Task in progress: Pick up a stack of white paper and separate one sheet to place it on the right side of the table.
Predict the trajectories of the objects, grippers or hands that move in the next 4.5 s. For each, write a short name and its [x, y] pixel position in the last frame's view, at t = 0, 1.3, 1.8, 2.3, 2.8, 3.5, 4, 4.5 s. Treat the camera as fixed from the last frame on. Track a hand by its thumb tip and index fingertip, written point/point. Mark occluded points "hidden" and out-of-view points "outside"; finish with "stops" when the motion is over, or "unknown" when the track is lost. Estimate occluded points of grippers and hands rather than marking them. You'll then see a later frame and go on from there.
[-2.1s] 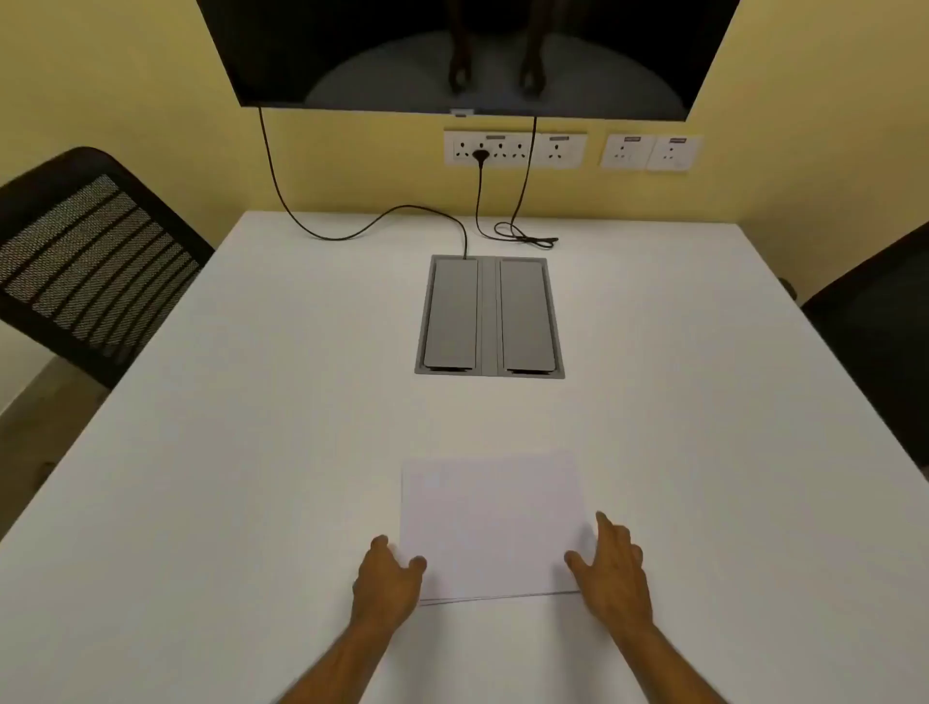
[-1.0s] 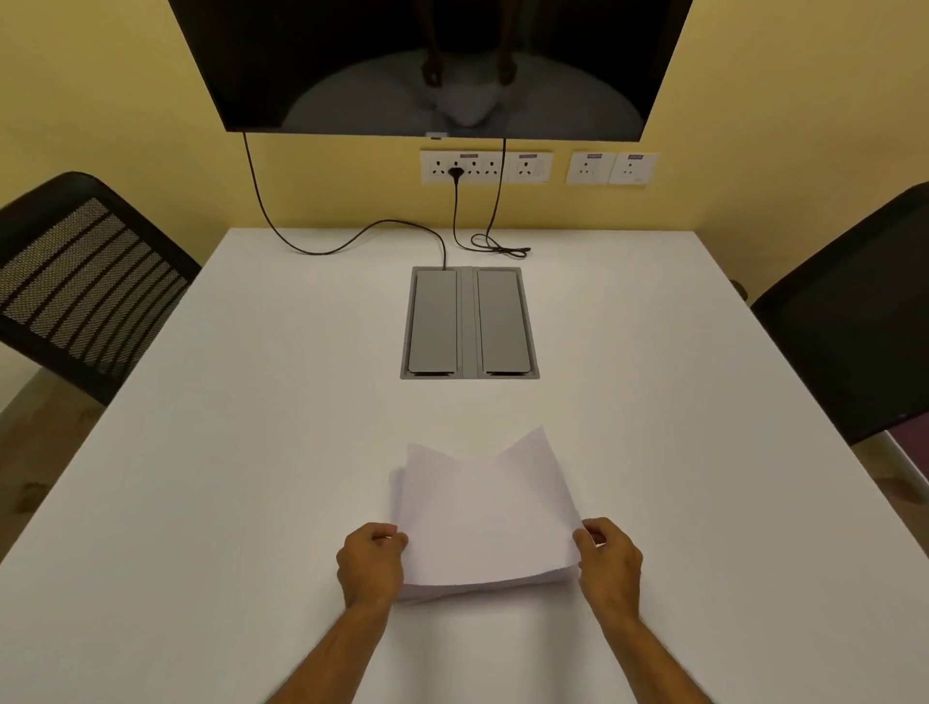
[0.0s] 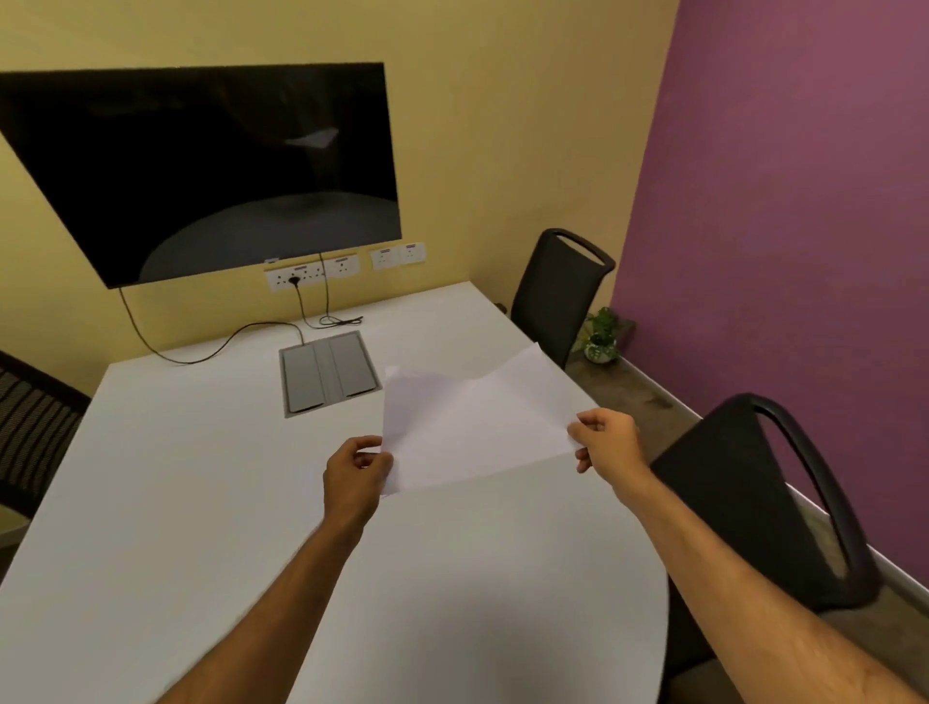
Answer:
white paper sheet: [476, 427] [826, 371] [771, 296] [688, 245] [593, 241] [512, 248] [480, 297] [473, 321]
left hand: [386, 460]/[381, 443] [723, 424]/[724, 400] [700, 339]/[700, 322] [639, 287]/[634, 273] [557, 274]/[553, 261] [474, 268]/[471, 262] [443, 328]/[437, 322] [437, 357]/[433, 350]
right hand: [576, 430]/[573, 427] [923, 384]/[912, 378] [826, 306]/[821, 305] [722, 261]/[719, 261] [609, 243]/[603, 248] [529, 262]/[528, 263] [506, 311]/[507, 309] [500, 331]/[503, 332]

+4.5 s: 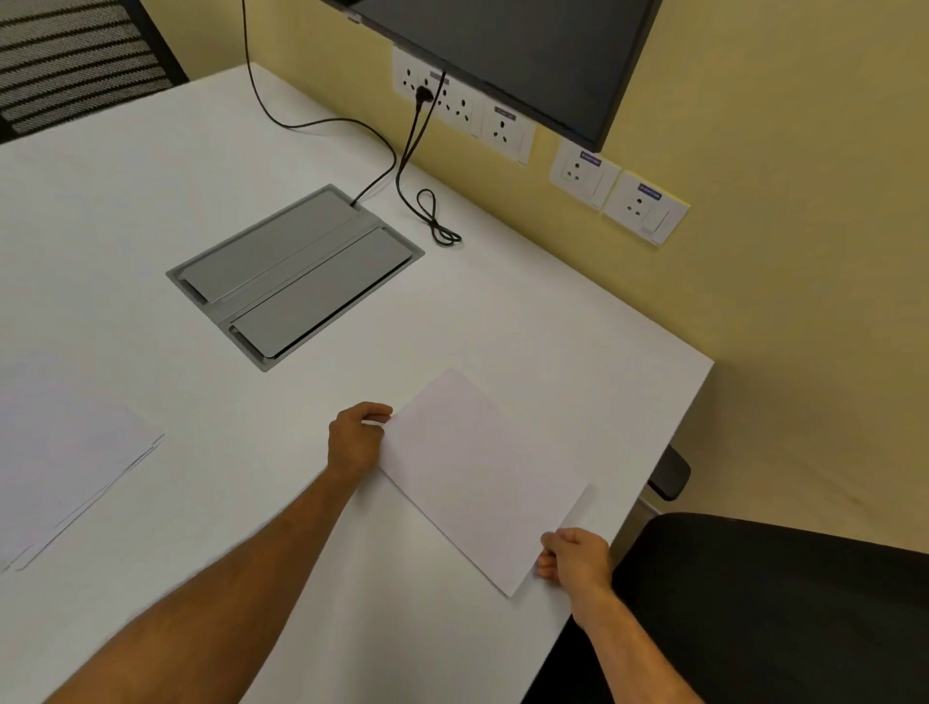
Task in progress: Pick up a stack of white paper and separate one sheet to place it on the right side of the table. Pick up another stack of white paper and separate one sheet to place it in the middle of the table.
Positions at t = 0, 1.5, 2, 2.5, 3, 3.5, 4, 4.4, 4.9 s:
white paper sheet: [479, 476] [447, 464] stops
left hand: [368, 438]/[389, 416] [50, 594]/[39, 559] outside unknown
right hand: [547, 543]/[544, 554] [392, 493]/[393, 493] [177, 537]/[179, 547] outside unknown

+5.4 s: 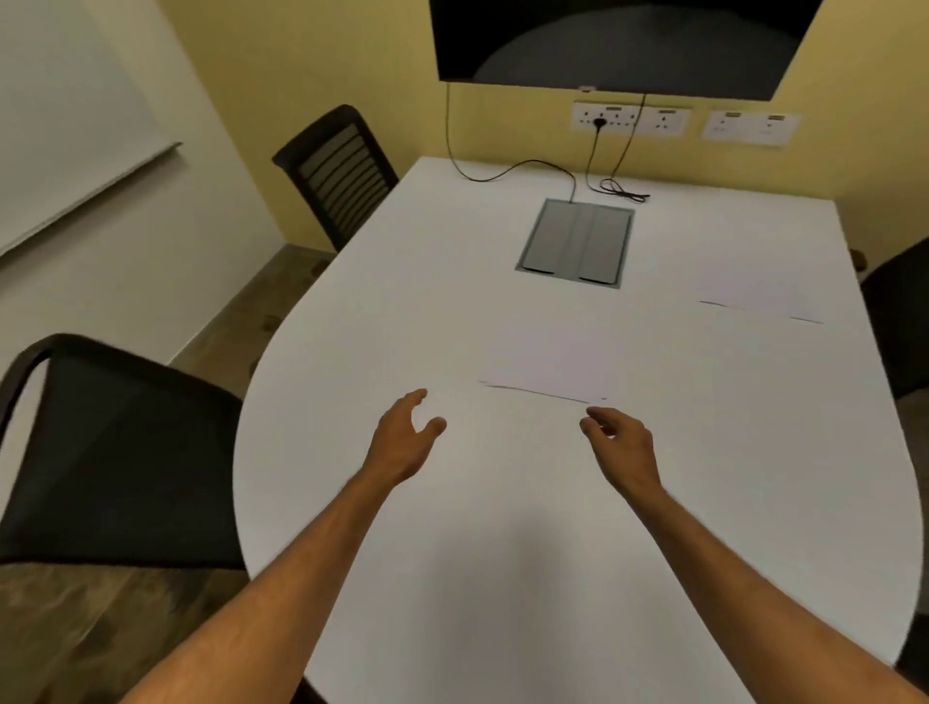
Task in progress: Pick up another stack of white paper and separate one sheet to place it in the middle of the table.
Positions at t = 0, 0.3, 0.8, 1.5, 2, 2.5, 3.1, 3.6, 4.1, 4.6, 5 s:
white paper sheet: [549, 360] [549, 360] [549, 360] [542, 359] [594, 356] [677, 446] [679, 520] [674, 525] [666, 523] [665, 500] [665, 500]
left hand: [440, 420]/[423, 392] [459, 381]/[451, 361] [481, 363]/[475, 354] [487, 357]/[483, 352] [522, 327]/[523, 325] [596, 397]/[599, 398] [609, 461]/[611, 464] [604, 467]/[609, 468] [598, 468]/[601, 459] [563, 387]/[561, 383] [491, 356]/[488, 353]
right hand: [587, 423]/[587, 414] [608, 395]/[609, 392] [598, 385]/[604, 387] [590, 386]/[597, 384] [659, 402]/[654, 401] [743, 532]/[741, 526] [723, 619]/[723, 614] [716, 620]/[718, 618] [716, 620]/[724, 624] [702, 481]/[706, 482] [616, 391]/[626, 393]

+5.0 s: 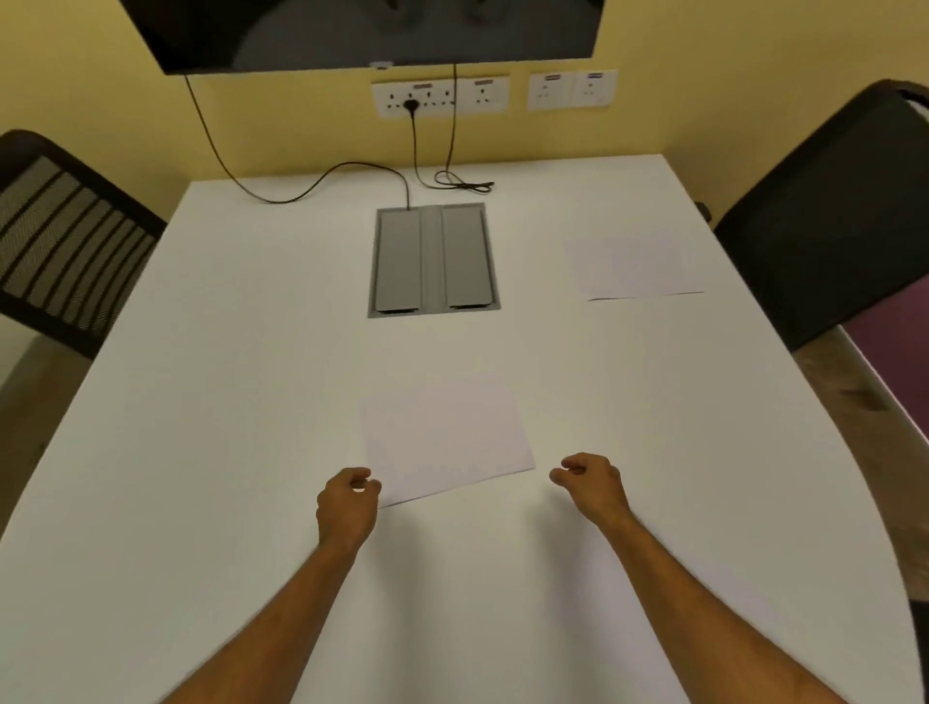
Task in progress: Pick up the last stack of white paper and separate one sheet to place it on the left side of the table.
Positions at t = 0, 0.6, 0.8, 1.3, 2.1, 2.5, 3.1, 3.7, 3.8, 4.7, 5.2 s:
white paper sheet: [443, 435] [443, 435] [442, 437] [448, 434] [380, 495] [287, 541] [264, 591] [274, 599] [250, 613] stops
left hand: [374, 484]/[368, 475] [378, 471]/[361, 464] [373, 472]/[367, 468] [358, 498]/[359, 492] [235, 621]/[239, 601] [145, 703]/[151, 675] outside outside outside [418, 488]/[380, 481] [403, 504]/[371, 474]
right hand: [553, 475]/[563, 467] [517, 459]/[532, 455] [521, 453]/[527, 457] [525, 454]/[518, 455] [487, 535]/[481, 528] [385, 552]/[381, 547] [344, 564]/[341, 565] [343, 575]/[358, 573] [357, 560]/[374, 555] [521, 462]/[554, 453] [531, 458]/[550, 438]

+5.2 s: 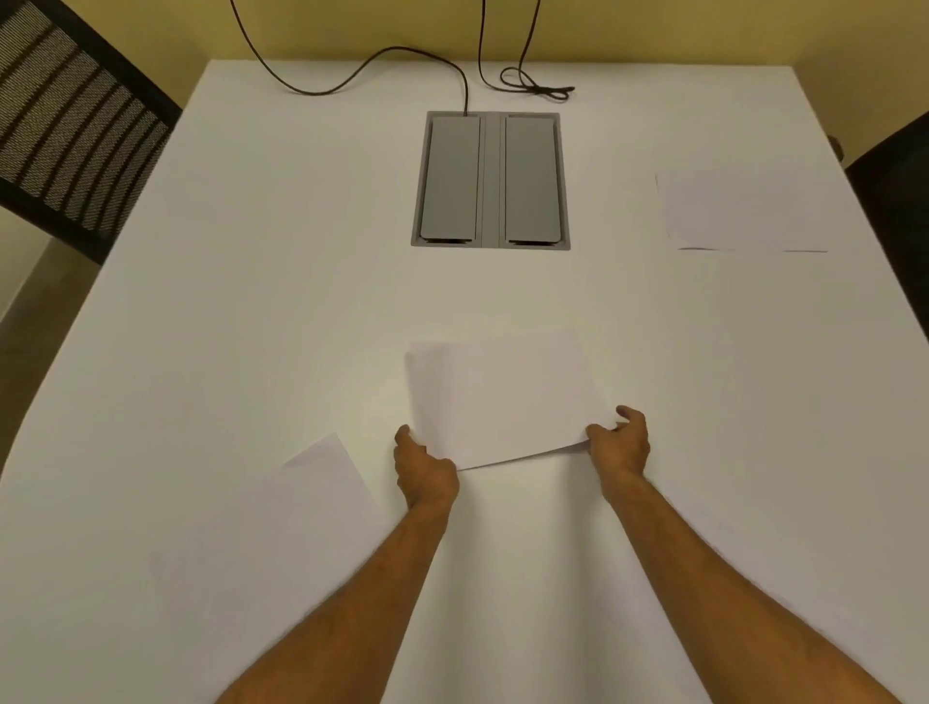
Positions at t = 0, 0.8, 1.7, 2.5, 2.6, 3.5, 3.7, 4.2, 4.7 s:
white paper sheet: [505, 398] [464, 598] hidden hidden hidden outside outside outside [69, 33]
left hand: [442, 468]/[408, 430] [258, 690]/[256, 639] unknown
right hand: [595, 433]/[619, 412] outside/[689, 655] unknown

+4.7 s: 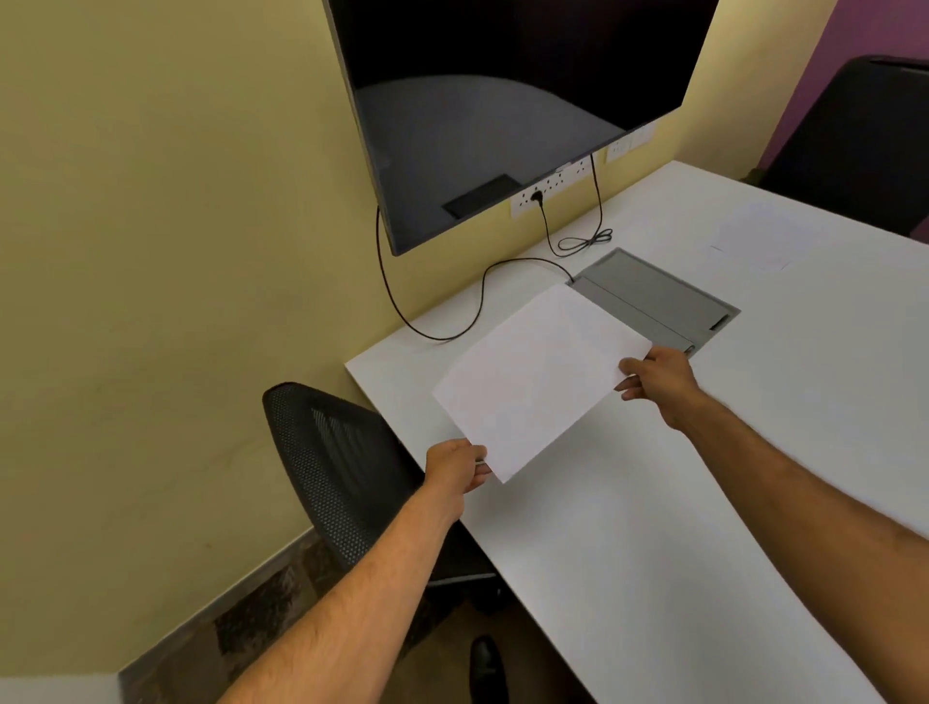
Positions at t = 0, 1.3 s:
white paper sheet: [540, 377] [531, 404]
left hand: [484, 458]/[484, 453] [505, 452]/[495, 447]
right hand: [625, 370]/[625, 363] [595, 401]/[596, 402]

